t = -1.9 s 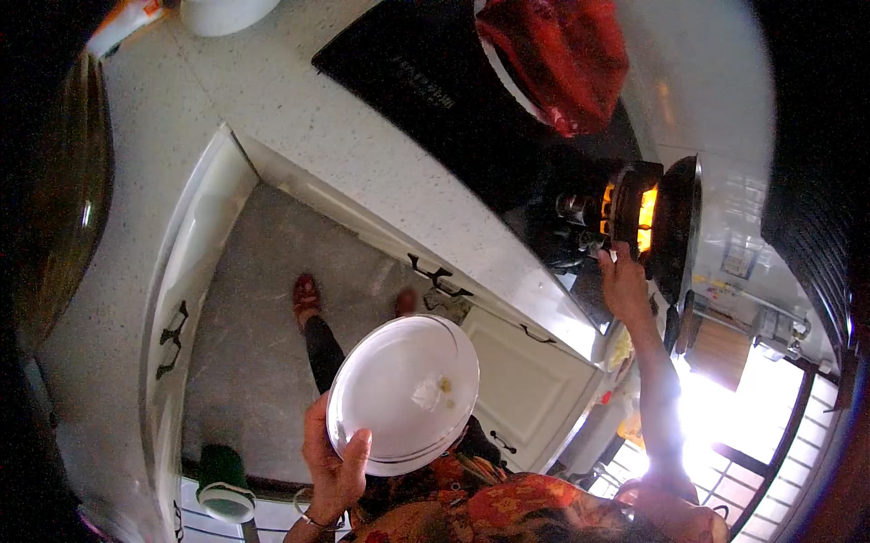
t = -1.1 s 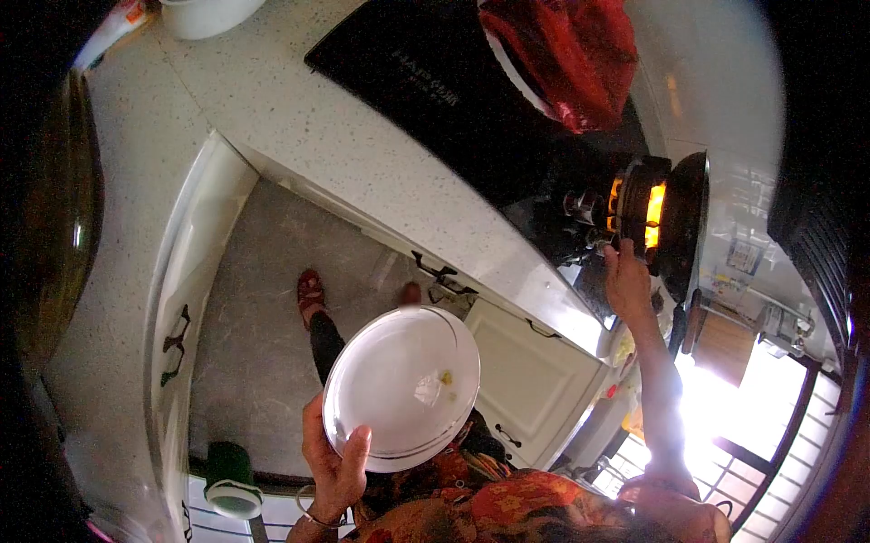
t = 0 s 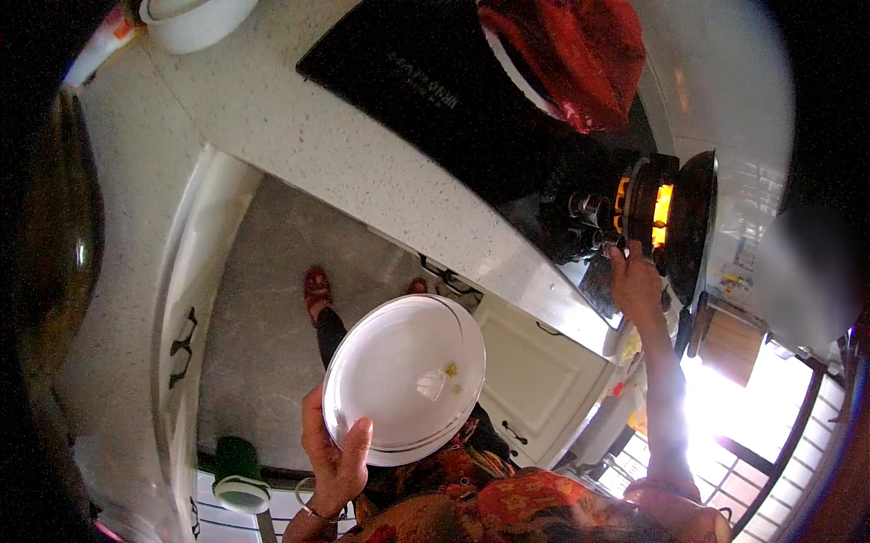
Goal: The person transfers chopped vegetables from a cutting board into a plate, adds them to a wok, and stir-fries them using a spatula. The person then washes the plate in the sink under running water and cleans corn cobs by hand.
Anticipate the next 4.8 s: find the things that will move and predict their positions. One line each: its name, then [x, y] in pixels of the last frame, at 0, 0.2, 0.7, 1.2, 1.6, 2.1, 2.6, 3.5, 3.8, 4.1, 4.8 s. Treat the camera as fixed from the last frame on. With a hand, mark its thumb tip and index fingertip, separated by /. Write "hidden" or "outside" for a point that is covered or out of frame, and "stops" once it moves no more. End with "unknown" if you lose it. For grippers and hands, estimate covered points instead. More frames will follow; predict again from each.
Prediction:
white plate: [405, 380] [430, 375] [535, 388] [582, 456] [596, 465] [590, 475] [570, 481] [589, 471] [586, 483] [577, 503] [548, 507]
left hand: [365, 422]/[334, 381] [394, 415]/[360, 378] [514, 415]/[496, 377] [589, 469]/[594, 436] [617, 466]/[616, 442] [605, 472]/[607, 457] [581, 491]/[587, 474] [602, 477]/[607, 462] [598, 489]/[603, 474] [588, 505]/[592, 491] [558, 505]/[562, 496]
right hand: [613, 251]/[626, 242] [628, 288]/[642, 274] [569, 425]/[570, 420] [551, 480]/[544, 481] [532, 505]/[528, 504] [524, 502]/[523, 502] [520, 505]/[522, 507] [512, 510]/[514, 513] [511, 513]/[517, 512] [528, 508]/[534, 508] [522, 517]/[521, 517]

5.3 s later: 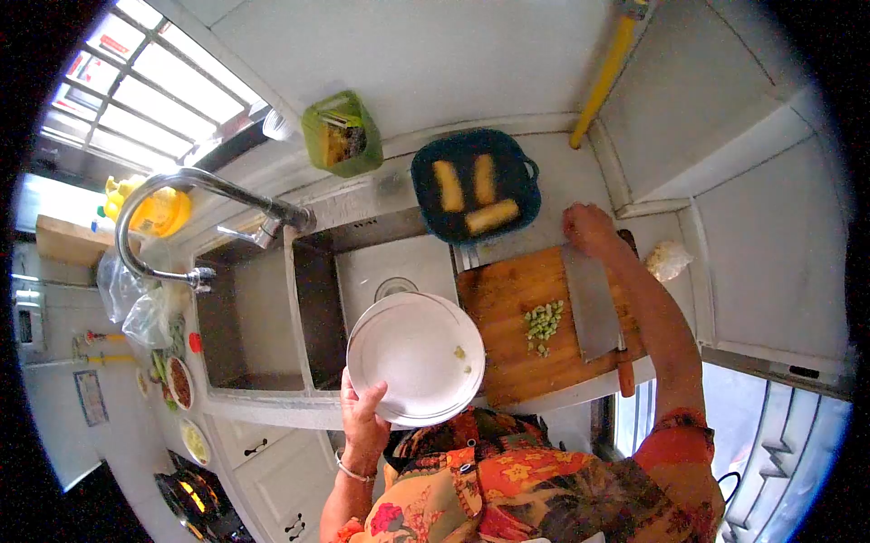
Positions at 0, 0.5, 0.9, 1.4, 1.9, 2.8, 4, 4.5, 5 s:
white plate: [415, 358] [396, 359] [391, 352] [389, 343] [388, 345] [401, 348] [483, 295] [487, 288] [487, 288]
cleaver with wooden handle: [594, 310] [594, 310] [594, 310] [594, 310] [594, 310] [594, 310] [594, 310] [594, 310] [612, 310]
left hand: [383, 385]/[369, 356] [365, 385]/[351, 358] [359, 375]/[349, 352] [358, 365]/[347, 344] [356, 369]/[346, 347] [366, 372]/[356, 344] [448, 312]/[449, 293] [470, 342]/[440, 306] [554, 392]/[539, 353]
right hand: [573, 229]/[572, 226] [552, 320]/[552, 311] [544, 274]/[542, 272] [516, 250]/[513, 253] [525, 240]/[527, 233] [503, 251]/[505, 243] [563, 331]/[560, 314] [609, 354]/[624, 323] [628, 359]/[638, 338]

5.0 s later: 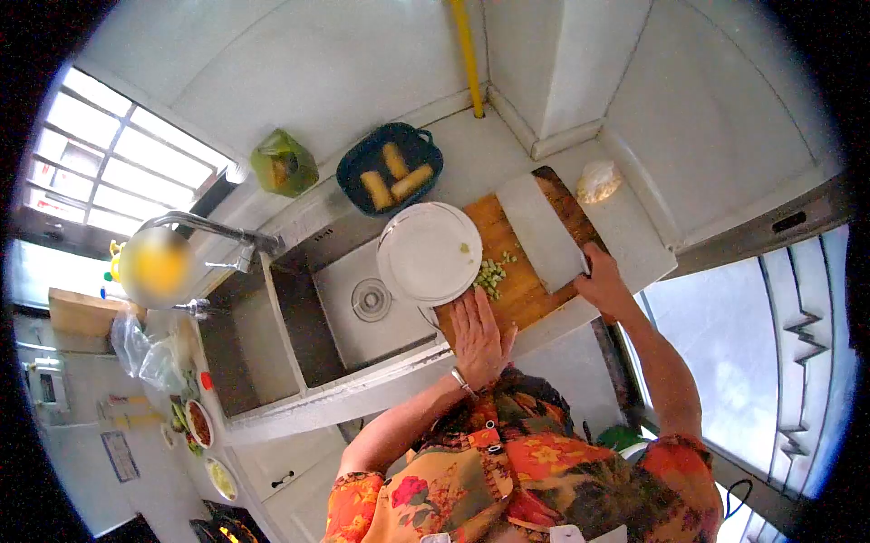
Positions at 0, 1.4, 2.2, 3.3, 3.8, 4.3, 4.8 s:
white plate: [428, 254] [428, 254] [428, 254] [428, 253] [381, 285] [357, 308] [402, 262]
cleaver with wooden handle: [544, 235] [527, 267] [495, 255] [538, 223] [506, 220] [502, 266] [557, 246]
chopped green vegetables: [491, 276] [490, 259] [439, 234] [428, 250] [381, 284] [357, 306] [402, 262]
left hand: [511, 328]/[478, 290] [531, 274]/[488, 264] [477, 244]/[439, 232] [391, 274]/[368, 269] [348, 321]/[349, 310] [325, 345]/[328, 336] [369, 294]/[371, 284]
right hand: [579, 276]/[582, 253] [564, 294]/[567, 287] [526, 271]/[526, 261] [594, 244]/[593, 233] [565, 232]/[545, 216] [562, 255]/[537, 244] [618, 267]/[603, 243]

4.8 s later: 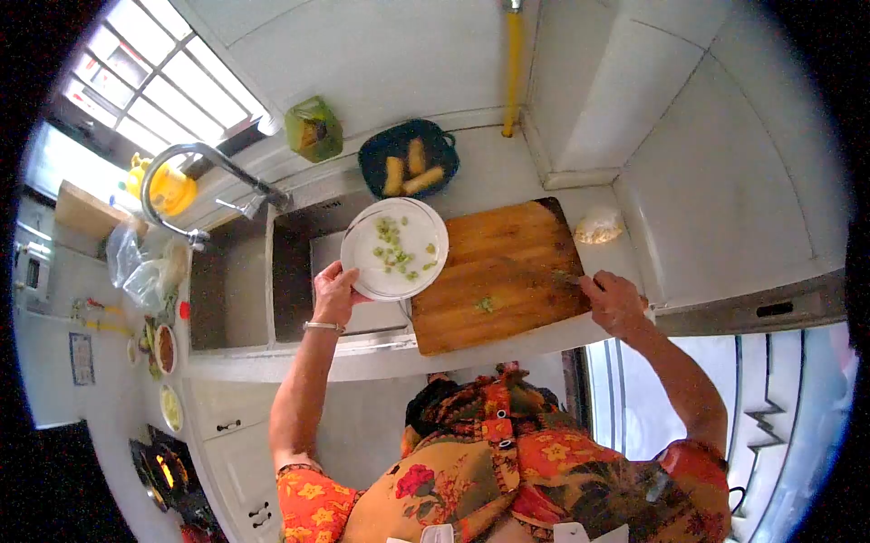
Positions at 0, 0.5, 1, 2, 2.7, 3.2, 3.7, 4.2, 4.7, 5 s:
white plate: [394, 248] [395, 241] [380, 240] [443, 242] stops
cleaver with wooden handle: [541, 273] [512, 311] [487, 286] [511, 325] [547, 304] [556, 294] [543, 335] [514, 346] [507, 353] [510, 324]
chopped green vegetables: [394, 248] [395, 243] [380, 241] [443, 242] [445, 244] [439, 236] stops
left hand: [356, 268]/[361, 260] [350, 260]/[358, 249] [335, 259]/[343, 249] [405, 258]/[408, 250] [410, 260]/[408, 253] [443, 336]/[441, 312] [486, 336]/[463, 306] [493, 334]/[470, 300] [499, 338]/[475, 301] [498, 306]/[467, 266]
right hand: [594, 309]/[585, 282] [556, 360]/[549, 335] [543, 315]/[530, 290] [576, 323]/[554, 305] [607, 306]/[602, 302] [600, 327]/[600, 321] [564, 372]/[569, 375] [526, 389]/[530, 389] [519, 395]/[521, 393] [524, 374]/[527, 375]

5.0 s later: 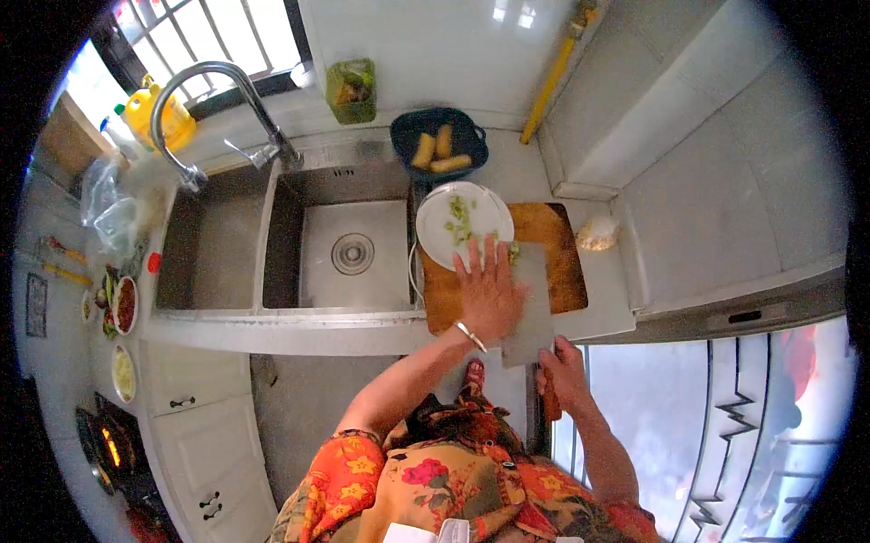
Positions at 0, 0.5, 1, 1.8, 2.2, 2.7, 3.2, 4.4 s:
cleaver with wooden handle: [530, 305] [505, 271] [516, 259] [518, 252] [523, 250] [529, 213] [521, 194] [484, 261]
left hand: [525, 287]/[502, 245] [502, 256]/[494, 220] [497, 245]/[486, 208] [520, 255]/[516, 219] [476, 219]/[465, 195] [464, 252]/[490, 209] [463, 245]/[474, 207] [534, 309]/[565, 230]
right hand: [540, 354]/[543, 355] [522, 310]/[523, 309] [537, 298]/[537, 297] [535, 289]/[536, 290] [549, 289]/[552, 291] [549, 249]/[551, 252] [535, 238]/[536, 238] [549, 275]/[553, 276]

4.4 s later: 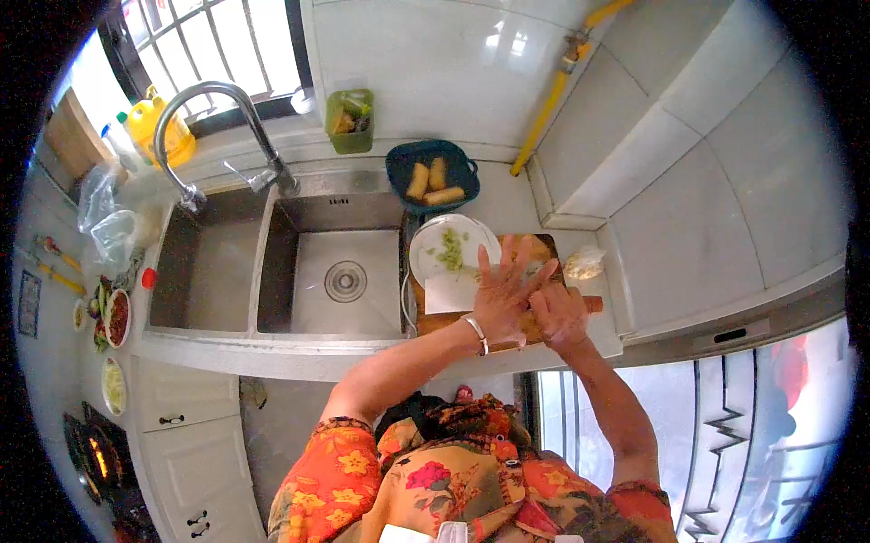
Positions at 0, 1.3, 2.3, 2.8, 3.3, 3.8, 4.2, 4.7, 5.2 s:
cleaver with wooden handle: [476, 292] [561, 258] [537, 271] [540, 275] stops
left hand: [523, 337]/[553, 262] [487, 269]/[467, 239] [527, 351]/[528, 340] [533, 369]/[528, 351] [523, 374]/[517, 365] [475, 257]/[480, 252] [470, 249]/[473, 245] [461, 256]/[463, 254] [457, 245]/[463, 240]
right hand: [537, 304]/[542, 306] [613, 288]/[613, 283] [562, 305]/[575, 295] [557, 308]/[572, 301] [549, 313]/[565, 304] [524, 339]/[526, 330] [488, 333]/[490, 325] [479, 323]/[478, 317] [493, 303]/[494, 294]

